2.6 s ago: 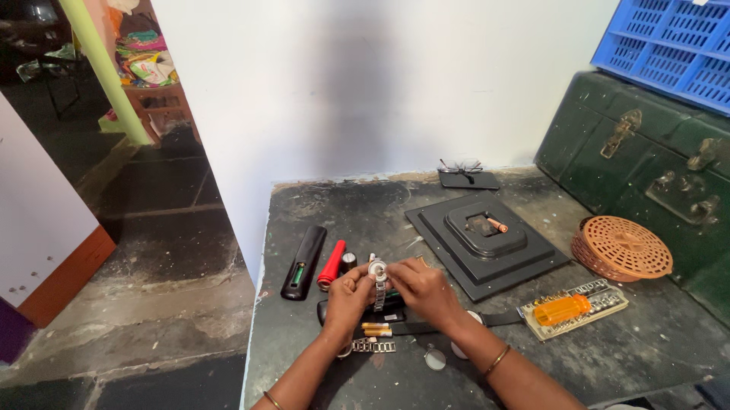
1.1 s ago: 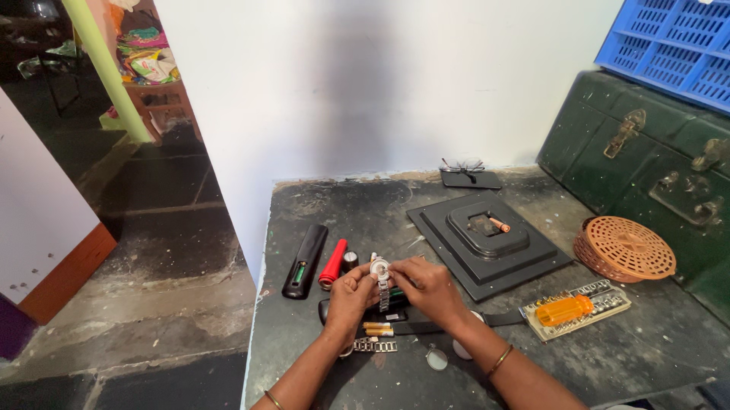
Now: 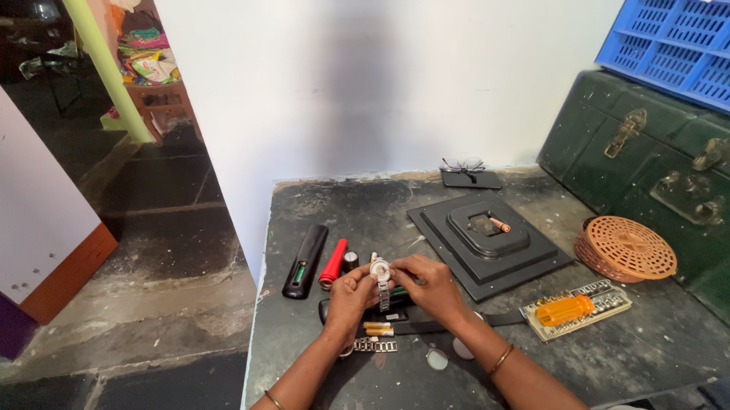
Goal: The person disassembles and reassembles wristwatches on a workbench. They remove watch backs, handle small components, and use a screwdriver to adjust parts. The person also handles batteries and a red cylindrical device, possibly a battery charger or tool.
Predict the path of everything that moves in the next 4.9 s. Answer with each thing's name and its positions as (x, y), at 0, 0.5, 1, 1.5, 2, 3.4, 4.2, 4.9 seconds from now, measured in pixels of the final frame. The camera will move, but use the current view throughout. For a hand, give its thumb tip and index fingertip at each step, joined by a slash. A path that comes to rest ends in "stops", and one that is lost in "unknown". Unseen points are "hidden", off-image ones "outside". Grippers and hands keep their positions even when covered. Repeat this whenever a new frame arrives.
silver metal-band wristwatch: (382, 277) (382, 277) (381, 276) (382, 277) (380, 277) (391, 285) (396, 289) (396, 288)
left hand: (374, 275)/(382, 266) (375, 274)/(382, 265) (376, 274)/(382, 264) (375, 276)/(382, 266) (373, 274)/(383, 265) (381, 282)/(393, 271) (388, 282)/(398, 273) (389, 280)/(398, 272)
right hand: (394, 273)/(392, 263) (395, 274)/(392, 265) (393, 278)/(390, 270) (395, 276)/(392, 267) (397, 270)/(392, 264) (406, 266)/(399, 262) (587, 293)/(585, 287) (556, 299)/(552, 293)

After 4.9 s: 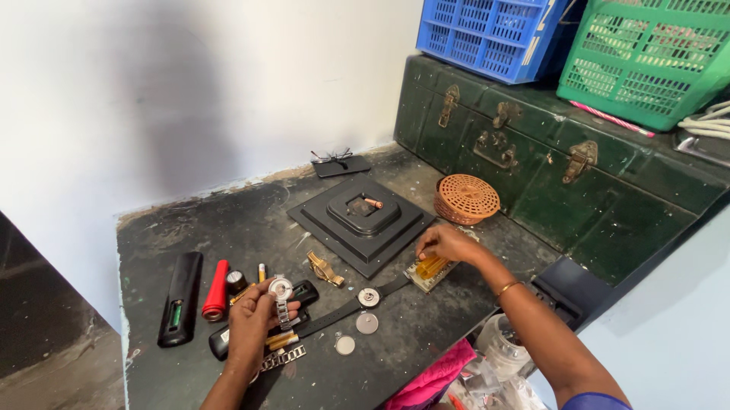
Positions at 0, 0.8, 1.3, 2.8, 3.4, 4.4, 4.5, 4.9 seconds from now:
thin metal screwdriver bit: hidden hidden hidden hidden hidden hidden (369, 259) (286, 272)
right hand: (422, 257)/(418, 253) (453, 236)/(451, 229) (460, 242)/(459, 237) (445, 267)/(448, 263) (439, 274)/(440, 267) (405, 256)/(405, 254) (380, 253)/(373, 252) (291, 274)/(284, 270)

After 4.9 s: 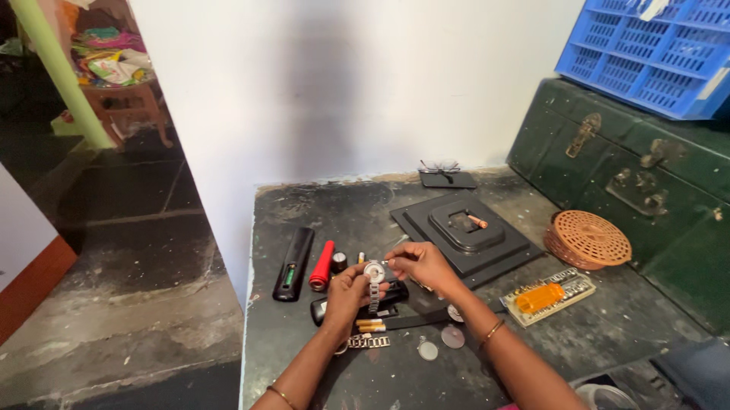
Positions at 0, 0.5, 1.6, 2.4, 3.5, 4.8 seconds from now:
thin metal screwdriver bit: (389, 261) (385, 268) (386, 270) (383, 274) (383, 274) hidden
right hand: (392, 264)/(387, 259) (389, 269)/(383, 266) (388, 271)/(384, 265) (385, 280)/(382, 270) (385, 276)/(383, 272) (383, 286)/(382, 277)

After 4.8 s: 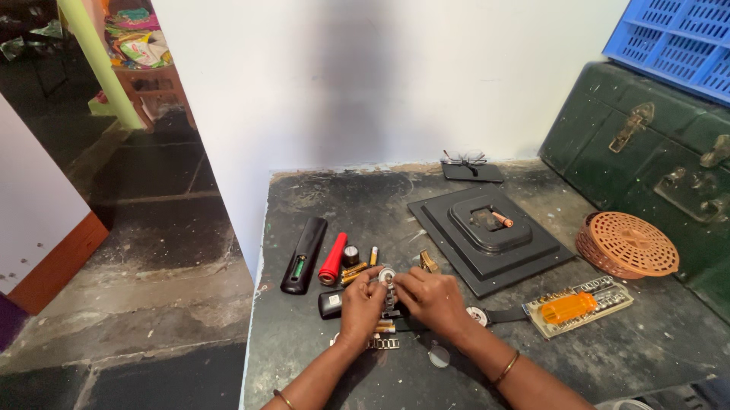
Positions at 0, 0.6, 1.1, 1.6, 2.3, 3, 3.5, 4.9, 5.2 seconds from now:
right hand: (397, 288)/(397, 279) (395, 287)/(396, 278) (396, 290)/(398, 284) (397, 281)/(393, 276) (402, 274)/(395, 270) (395, 280)/(395, 271) stops

